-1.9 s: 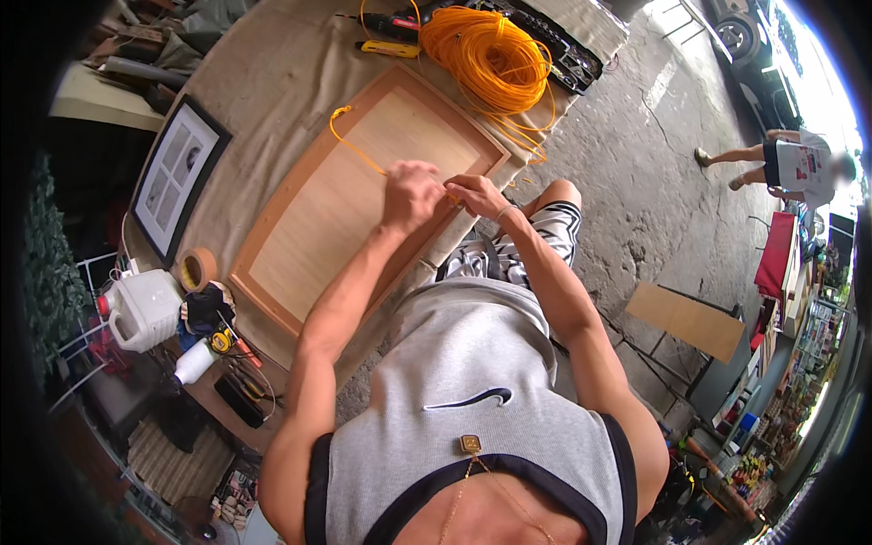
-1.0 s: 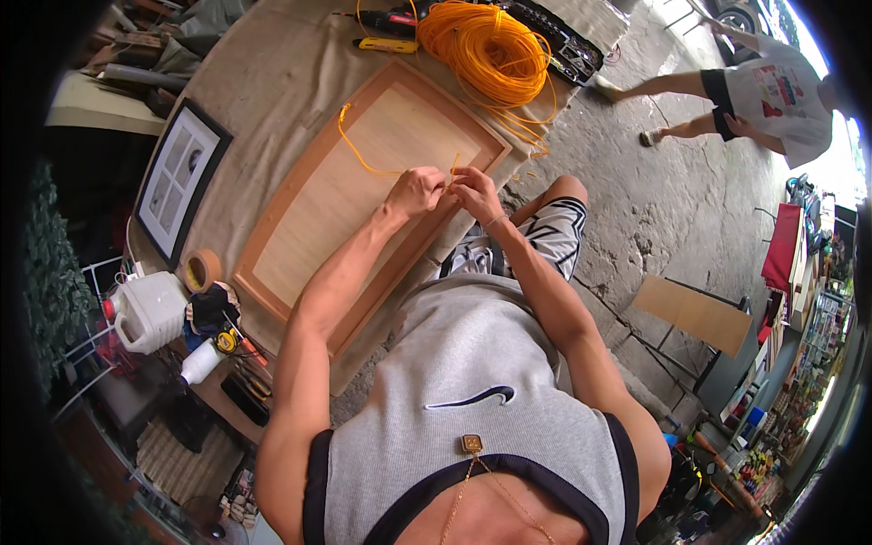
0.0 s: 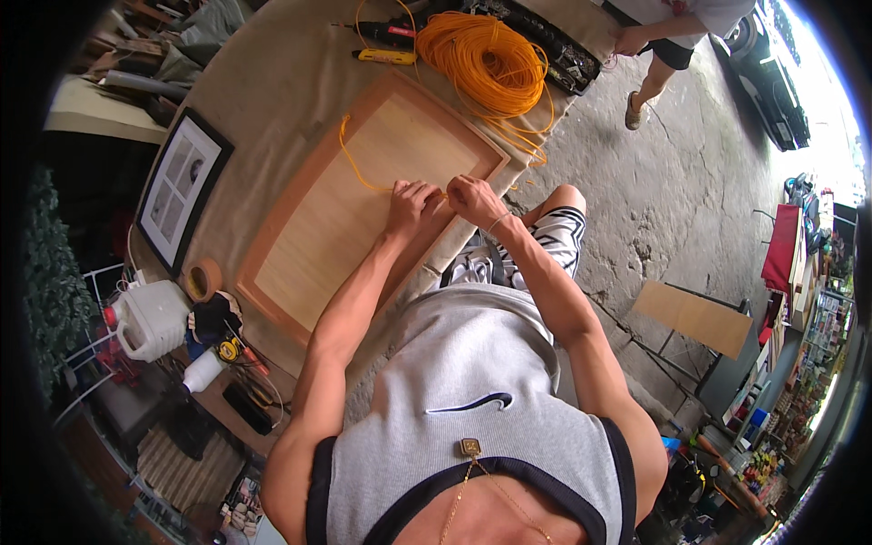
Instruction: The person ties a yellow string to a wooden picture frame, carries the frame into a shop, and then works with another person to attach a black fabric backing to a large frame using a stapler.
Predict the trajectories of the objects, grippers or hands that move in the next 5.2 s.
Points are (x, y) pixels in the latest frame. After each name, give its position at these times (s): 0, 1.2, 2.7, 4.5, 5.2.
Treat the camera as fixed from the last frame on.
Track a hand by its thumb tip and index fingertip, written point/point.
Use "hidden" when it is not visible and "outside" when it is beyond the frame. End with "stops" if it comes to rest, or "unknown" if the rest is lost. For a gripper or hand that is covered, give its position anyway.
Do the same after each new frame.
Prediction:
short yellow string: (368, 184) (364, 175) (383, 190) (389, 201) (367, 196)
yellow utility knife: (386, 56) (386, 56) (434, 119) (445, 237) (458, 106)
left hand: (440, 196)/(436, 194) (439, 197)/(428, 195) (433, 227)/(429, 231) (430, 241)/(429, 243) (410, 237)/(409, 244)
right hand: (452, 197)/(453, 194) (446, 200)/(440, 181) (441, 120)/(443, 135) (451, 252)/(462, 240) (469, 124)/(457, 104)

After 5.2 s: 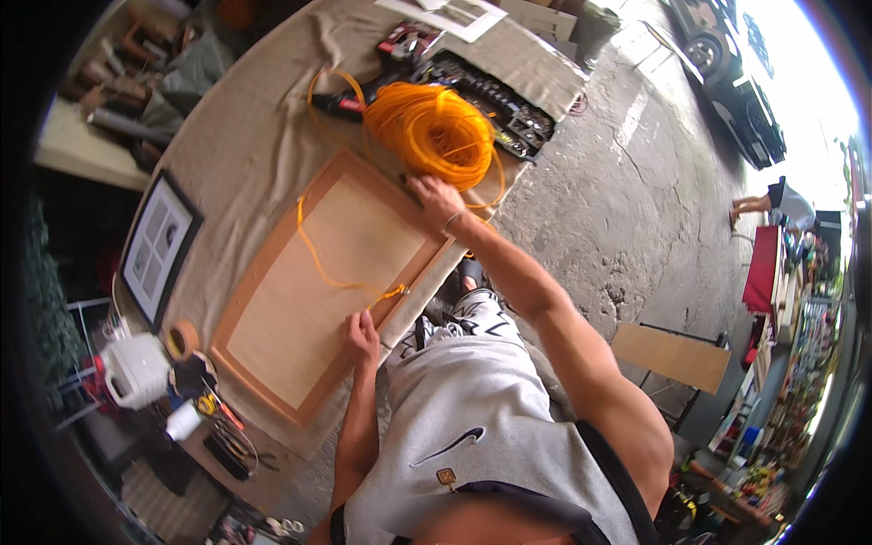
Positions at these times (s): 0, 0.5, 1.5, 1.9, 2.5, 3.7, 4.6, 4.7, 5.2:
yellow utility knife: (409, 183) (442, 205) hidden hidden hidden hidden hidden hidden hidden
left hand: (365, 313)/(364, 318) (480, 245)/(474, 245) (604, 81)/(597, 85) (563, 46)/(558, 50) outside outside outside outside outside
right hand: (420, 200)/(408, 179) (509, 238)/(506, 226) (648, 178)/(650, 189) (568, 32)/(560, 26) (513, 28)/(516, 31) outside outside stops

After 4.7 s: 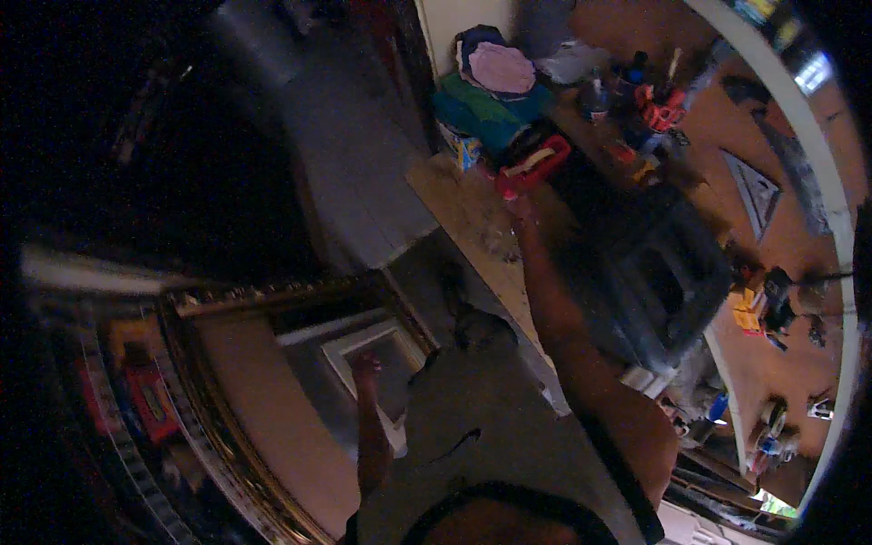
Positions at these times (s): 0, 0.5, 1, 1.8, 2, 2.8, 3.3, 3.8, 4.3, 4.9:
small piece of masking tape: hidden hidden hidden hidden hidden (512, 481) (527, 533) outside outside outside
small piece of masking tape: hidden hidden hidden hidden hidden (502, 474) (527, 522) outside outside outside
left hand: (365, 352)/(373, 349) (344, 268)/(354, 273) (371, 195)/(370, 201) (370, 195)/(368, 199) (379, 204)/(373, 208) (525, 375)/(526, 370) (577, 518)/(577, 511) (634, 511)/(635, 504) (654, 523)/(653, 519) outside
right hand: (516, 197)/(512, 200) (506, 201)/(512, 200) (521, 213)/(541, 219) (493, 223)/(527, 225) (490, 248)/(527, 252) (505, 468)/(509, 478) (525, 523)/(524, 533) outside outside outside

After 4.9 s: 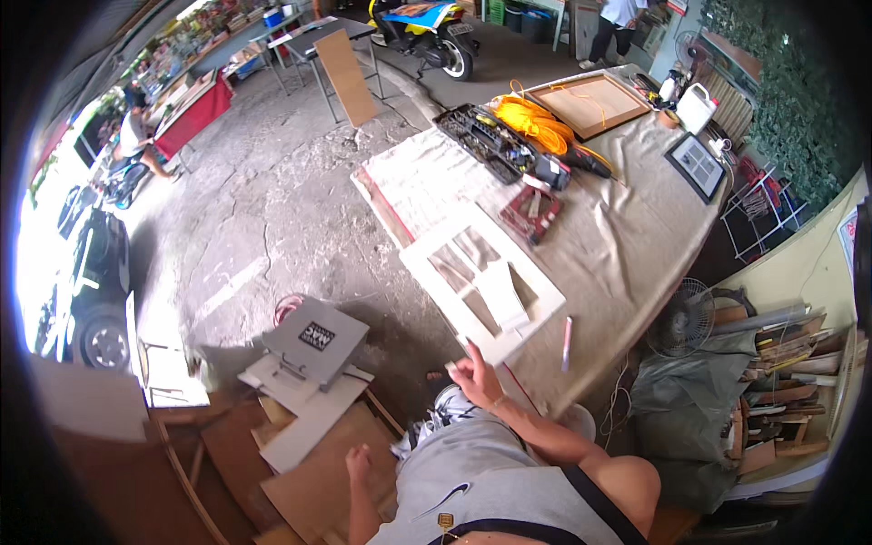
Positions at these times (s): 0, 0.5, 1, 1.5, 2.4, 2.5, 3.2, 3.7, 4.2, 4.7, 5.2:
small piece of masking tape: (463, 341) (410, 149) (439, 119) (463, 96) (553, 115) (554, 117) (547, 108) (547, 106) (569, 103) (557, 118) (552, 109)
small piece of masking tape: (451, 367) (398, 155) (431, 119) (458, 93) (545, 102) (553, 103) (558, 103) (560, 100) (563, 99) (564, 100) hidden
left hand: (368, 445)/(369, 450) (301, 307)/(303, 312) (305, 126)/(308, 127) (401, 110)/(400, 113) (561, 104)/(564, 107) stops
right hand: (457, 372)/(472, 339) (387, 169)/(407, 149) (386, 168)/(398, 151) (451, 97)/(471, 98) (551, 101)/(551, 115) (554, 103)/(553, 117) (559, 100)/(545, 113) (561, 99)/(542, 109) (562, 98)/(568, 99) (560, 101)/(554, 119) (559, 100)/(553, 111)

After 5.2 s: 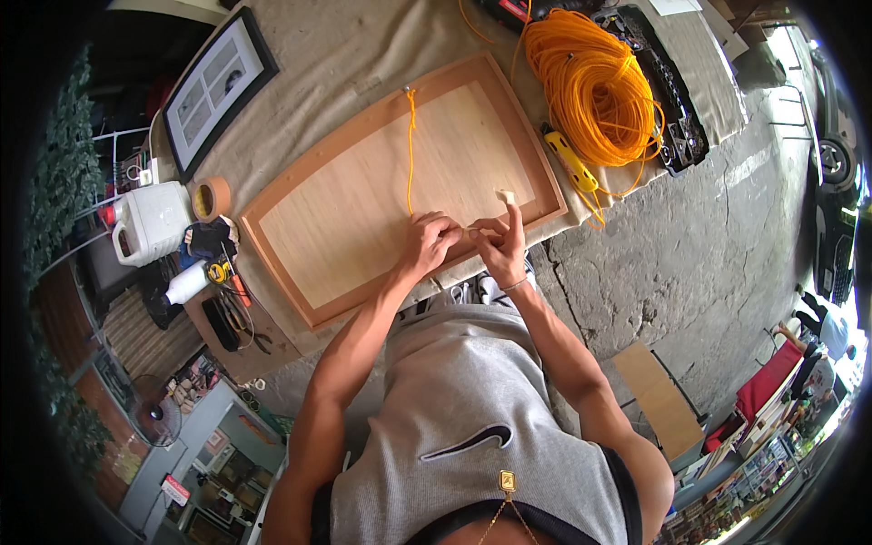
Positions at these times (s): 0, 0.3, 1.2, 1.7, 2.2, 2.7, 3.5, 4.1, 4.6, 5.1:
short yellow string: (410, 184) (412, 186) (410, 193) (401, 189) (400, 186) (420, 207) (383, 198) (374, 195) (377, 191) (385, 193)
small piece of masking tape: (507, 198) (471, 218) (476, 177) (463, 175) (466, 180) (462, 185) (419, 131) (414, 127) (404, 121) (394, 114)
left hand: (461, 231)/(454, 232) (456, 223)/(452, 228) (451, 218)/(450, 223) (450, 221)/(455, 218) (450, 202)/(448, 195) (403, 110)/(394, 116) (403, 132)/(405, 135) (400, 126)/(405, 134) (396, 121)/(405, 135) (397, 123)/(403, 121)
right hand: (475, 234)/(501, 197) (477, 242)/(480, 216) (463, 228)/(473, 181) (465, 228)/(467, 173) (467, 221)/(470, 182) (466, 222)/(465, 184) (406, 120)/(423, 130) (405, 115)/(402, 114) (405, 123)/(401, 114) (393, 108)/(377, 100)

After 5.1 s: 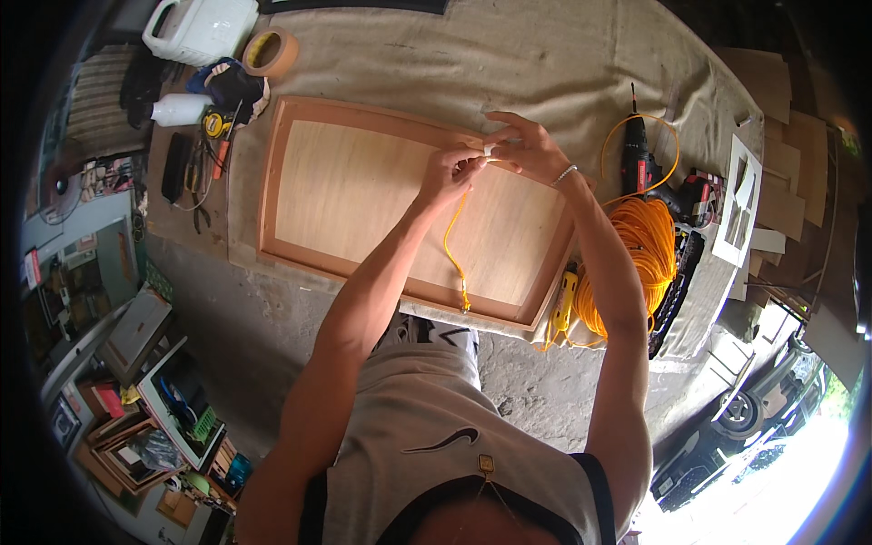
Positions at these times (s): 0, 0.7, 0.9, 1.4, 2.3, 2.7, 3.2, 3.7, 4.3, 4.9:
wooden picture frame: (416, 211) (416, 211) (416, 211) (416, 211) (416, 211) (416, 211) (416, 211) (416, 211) (416, 211) (458, 270)
short yellow string: (447, 237) (447, 243) (446, 238) (448, 227) (476, 188) (451, 205) (455, 207) (453, 214) (517, 188) (498, 347)
black framed picture: (354, 4) (354, 4) (354, 4) (354, 4) outside outside outside outside outside hidden
small piece of masking tape: (488, 151) (486, 163) hidden hidden (503, 163) (503, 163) hidden hidden hidden hidden
left hand: (483, 161)/(487, 160) (478, 159)/(481, 168) (477, 156)/(485, 162) (480, 149)/(478, 166) outside outside outside outside outside unknown
right hand: (495, 151)/(488, 127) (500, 163)/(491, 152) (493, 166)/(480, 149) (493, 162)/(483, 145) (475, 189)/(489, 188) (433, 203)/(436, 208) (523, 145)/(514, 146) (506, 154)/(484, 162) (508, 205)/(496, 211) (491, 331)/(478, 294)

